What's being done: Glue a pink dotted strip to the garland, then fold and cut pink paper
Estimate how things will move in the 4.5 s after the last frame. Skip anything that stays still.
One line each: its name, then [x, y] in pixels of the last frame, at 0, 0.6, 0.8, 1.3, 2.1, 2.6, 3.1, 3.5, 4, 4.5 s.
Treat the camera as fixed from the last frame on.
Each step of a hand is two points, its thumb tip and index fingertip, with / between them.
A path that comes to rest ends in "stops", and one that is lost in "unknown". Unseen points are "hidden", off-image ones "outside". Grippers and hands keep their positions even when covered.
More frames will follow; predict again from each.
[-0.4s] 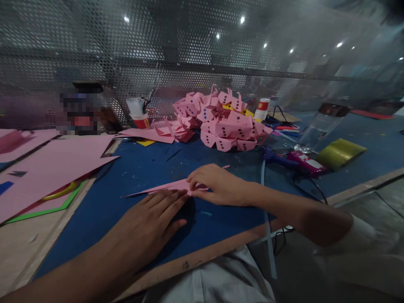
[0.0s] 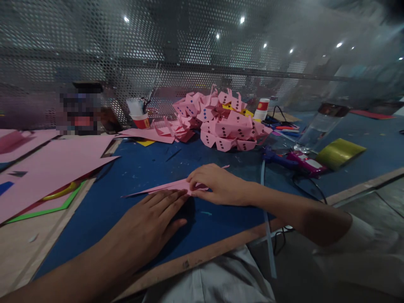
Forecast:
folded pink paper with pointed ends: [181, 185] [181, 185] [181, 185] [180, 185] [182, 186] [189, 184] [192, 185] [190, 189] stops
left hand: [185, 221]/[190, 196] [185, 220]/[189, 197] [185, 219]/[190, 197] [186, 217]/[191, 199] [183, 211]/[190, 201] [189, 192]/[186, 198] [187, 193]/[188, 193] [179, 197]/[187, 192] [189, 193]/[187, 192] [183, 197]/[185, 190]
right hand: [193, 195]/[192, 192] [193, 194]/[193, 192] [193, 194]/[192, 192] [192, 193]/[192, 189] [205, 192]/[192, 190] [200, 188]/[191, 186] [201, 189]/[192, 186] [202, 190]/[193, 188] [198, 191]/[193, 187] [206, 191]/[193, 189]

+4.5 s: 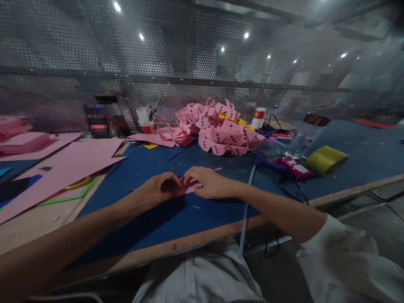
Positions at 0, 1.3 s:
left hand: [178, 192]/[180, 188] [166, 194]/[178, 198]

